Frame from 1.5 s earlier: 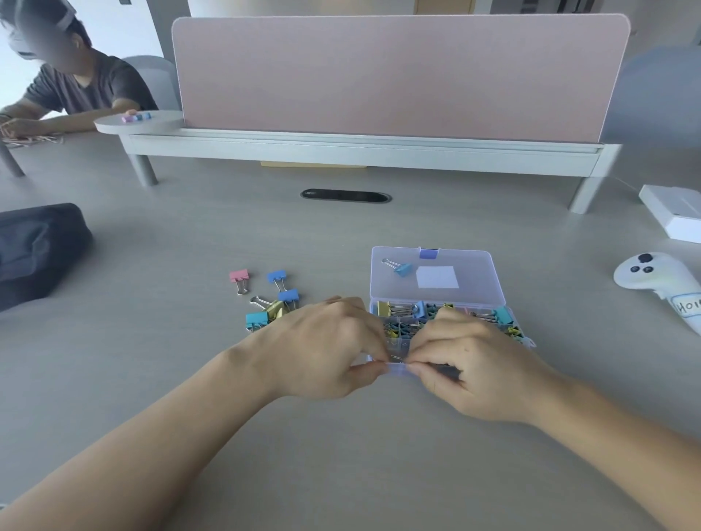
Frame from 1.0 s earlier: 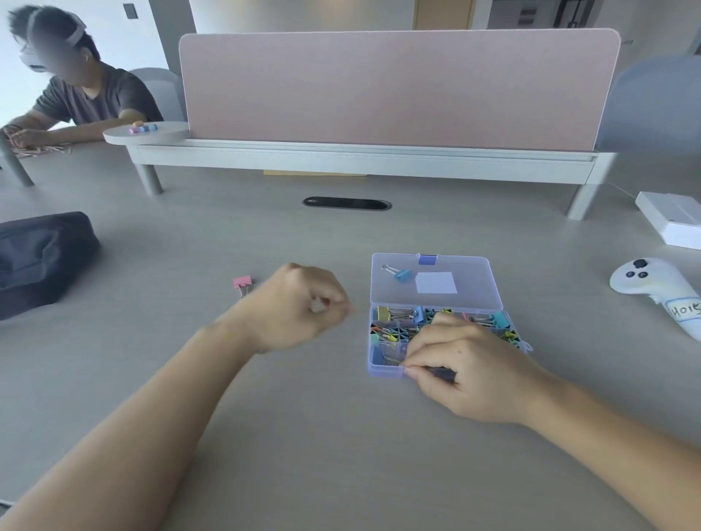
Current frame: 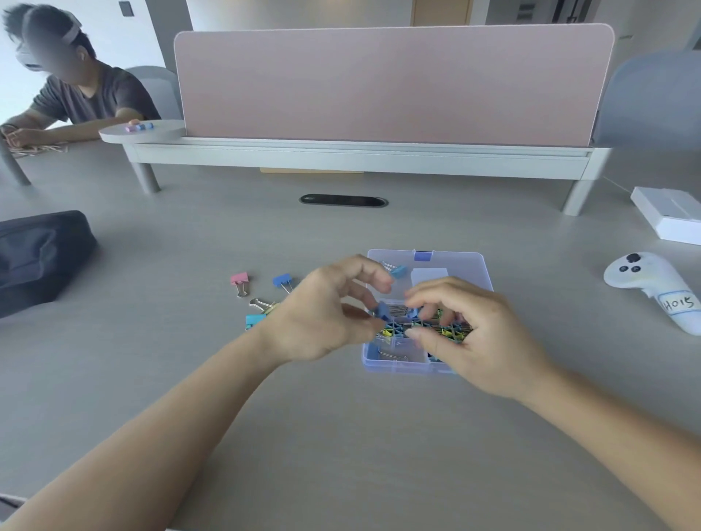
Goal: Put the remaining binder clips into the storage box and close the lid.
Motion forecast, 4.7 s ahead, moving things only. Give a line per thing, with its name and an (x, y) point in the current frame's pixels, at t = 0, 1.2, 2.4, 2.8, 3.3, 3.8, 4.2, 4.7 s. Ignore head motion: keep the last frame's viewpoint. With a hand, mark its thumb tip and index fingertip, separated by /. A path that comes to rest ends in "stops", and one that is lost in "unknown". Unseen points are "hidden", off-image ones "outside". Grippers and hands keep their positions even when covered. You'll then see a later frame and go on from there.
blue binder clip: (382, 312) (406, 355) (398, 358) stops
yellow binder clip: hidden hidden hidden hidden hidden (274, 296) (333, 294) hidden
large teal binder clip: (254, 322) (254, 322) (254, 322) (257, 333) (237, 339) stops
left hand: (376, 326)/(389, 291) (379, 353)/(385, 355) (280, 307)/(283, 297) (288, 309)/(293, 305) (282, 305)/(292, 305) (280, 306)/(294, 299) (361, 298)/(371, 289) (383, 308)/(372, 324)
right hand: (410, 330)/(406, 308) (421, 355)/(411, 357) (414, 355)/(401, 351) (413, 355)/(403, 358) (413, 357)/(405, 359) (415, 355)/(407, 359) (415, 335)/(402, 318) (411, 337)/(414, 335)

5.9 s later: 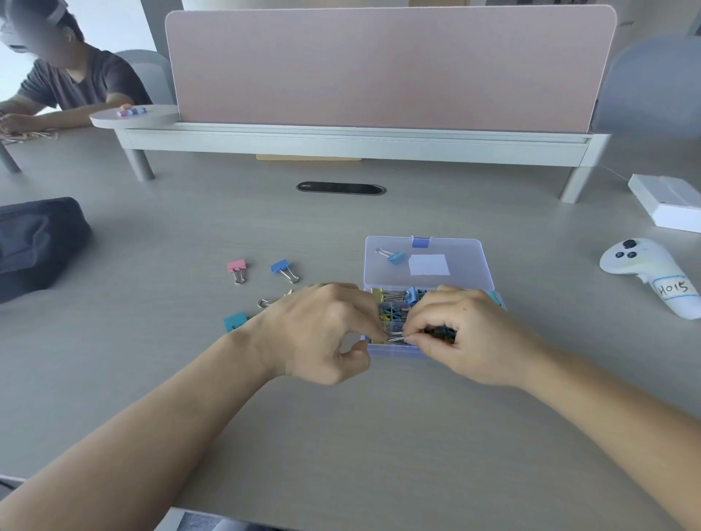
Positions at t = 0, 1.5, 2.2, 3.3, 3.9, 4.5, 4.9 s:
large teal binder clip: (235, 322) (242, 328) (287, 318) (414, 333) (410, 337) (404, 335) (402, 336)
left hand: (359, 344)/(382, 345) (233, 341)/(265, 317) (284, 323)/(294, 316) (391, 335)/(393, 332) (385, 335)/(389, 335) (386, 341)/(392, 343) (384, 343)/(392, 335)
right hand: (412, 335)/(407, 343) (415, 329)/(413, 342) (418, 319)/(413, 330) (424, 338)/(411, 331) (423, 340)/(413, 338) (421, 336)/(409, 339) (421, 341)/(405, 343)

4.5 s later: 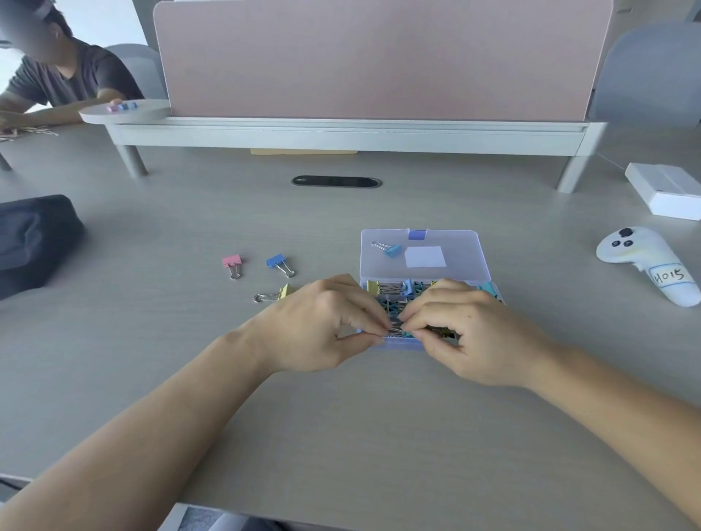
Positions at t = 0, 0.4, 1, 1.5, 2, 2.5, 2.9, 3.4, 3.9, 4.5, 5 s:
yellow binder clip: (282, 292) (282, 292) (282, 292) (282, 292) (285, 294) (287, 294) (320, 272) (474, 248) (468, 282) (488, 335) (490, 337)
left hand: (382, 334)/(388, 335) (380, 336)/(388, 328) (380, 335)/(386, 329) (377, 330)/(378, 311) (360, 303)/(363, 301) (288, 306)/(298, 286) (322, 284)/(334, 263) (464, 244)/(445, 264) (452, 273)/(435, 292) (466, 355)/(473, 336) (470, 358)/(472, 340)
right hand: (418, 327)/(405, 330) (417, 333)/(402, 335) (417, 333)/(408, 340) (417, 331)/(407, 340) (415, 330)/(403, 338) (421, 316)/(409, 320) (438, 292)/(427, 294) (464, 277)/(483, 263) (476, 284)/(472, 286) (491, 333)/(493, 339) (494, 326)/(474, 339)

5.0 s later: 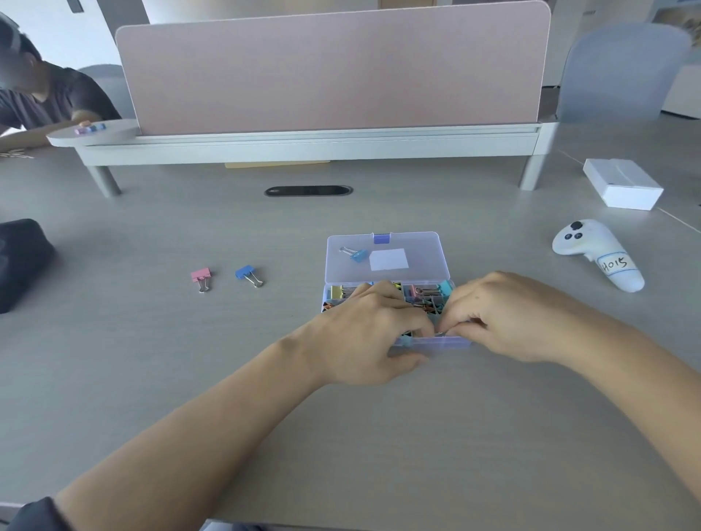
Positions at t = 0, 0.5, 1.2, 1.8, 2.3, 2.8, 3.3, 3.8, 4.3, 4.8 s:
yellow binder clip: (436, 333) (438, 329) (427, 330) (419, 331) stops
left hand: (424, 354)/(428, 337) (414, 339)/(427, 336) (411, 344)/(427, 335) (331, 322)/(336, 309) (335, 335)/(337, 327) (332, 333)/(335, 324) (371, 316)/(369, 290) (425, 323)/(424, 296) (419, 318)/(418, 298) (421, 319)/(418, 297)
right hand: (448, 322)/(430, 335) (472, 325)/(445, 348) (470, 326)/(454, 354) (419, 305)/(397, 308) (367, 329)/(357, 332) (370, 332)/(357, 328) (463, 277)/(432, 282) (467, 280)/(436, 288) (464, 284)/(438, 289) (459, 290)/(434, 291)

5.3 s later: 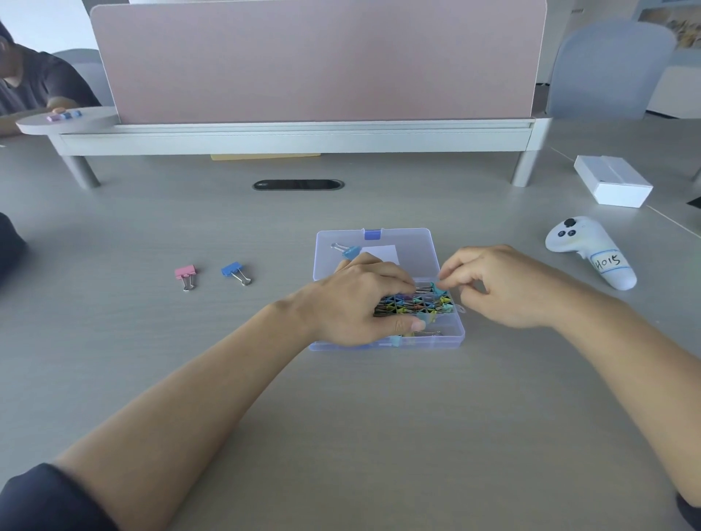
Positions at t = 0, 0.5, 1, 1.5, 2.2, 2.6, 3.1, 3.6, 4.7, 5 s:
teal binder clip: (349, 252) (349, 252) (349, 252) (351, 251) (321, 237) (337, 253) (298, 266) stops
teal binder clip: (437, 289) (438, 288) (455, 283) (455, 283) (455, 283) (455, 283) (443, 277) (440, 251) (446, 274) (442, 276)
clear plastic storage box with hinged lid: (380, 287) (380, 287) (380, 287) (403, 292) (393, 288) (385, 285) stops
left hand: (419, 322)/(413, 290) (424, 322)/(412, 295) (291, 241)/(306, 231) (340, 253)/(357, 248) (334, 242)/(325, 226) (347, 261)/(352, 242) (306, 272)/(300, 266) (425, 276)/(413, 273) (418, 280)/(418, 281) (407, 277)/(413, 286)
right hand: (460, 285)/(436, 287) (458, 285)/(435, 289) (449, 274)/(422, 272) (472, 252)/(447, 252) (447, 247)/(427, 238) (439, 246)/(426, 246) (444, 283)/(436, 273) (435, 269)/(433, 261) (439, 284)/(436, 280) (438, 283)/(434, 282)

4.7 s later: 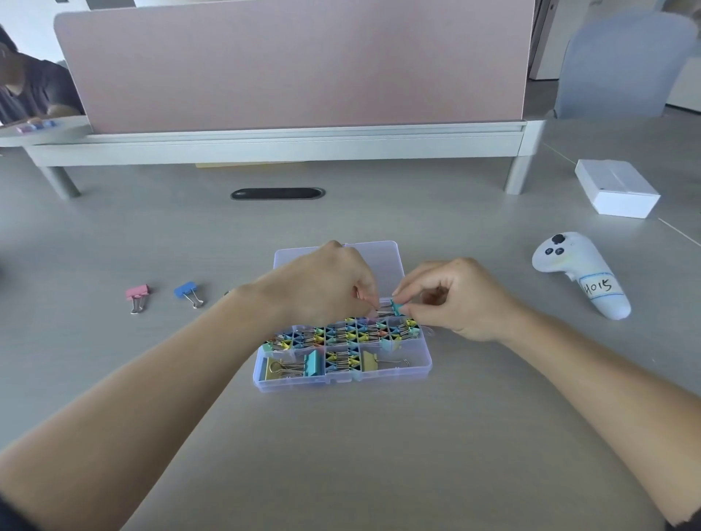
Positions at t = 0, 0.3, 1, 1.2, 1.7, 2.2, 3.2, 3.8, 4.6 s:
teal binder clip: (232, 294) (232, 294) (232, 294) (232, 294) (232, 294) (232, 294) hidden (246, 294) (365, 296)
left hand: (376, 307)/(376, 308) (363, 304)/(373, 313) (378, 314)/(378, 311) (376, 313)/(380, 305) (374, 312)/(375, 305) (372, 308)/(374, 312) (322, 280)/(334, 271) (249, 295)/(266, 281) (377, 281)/(389, 271)
right hand: (404, 310)/(398, 307) (403, 309)/(398, 308) (405, 311)/(397, 309) (403, 312)/(397, 309) (400, 315)/(393, 311) (400, 313)/(394, 307) (399, 310)/(393, 305) (403, 280)/(390, 288) (372, 321)/(389, 313)

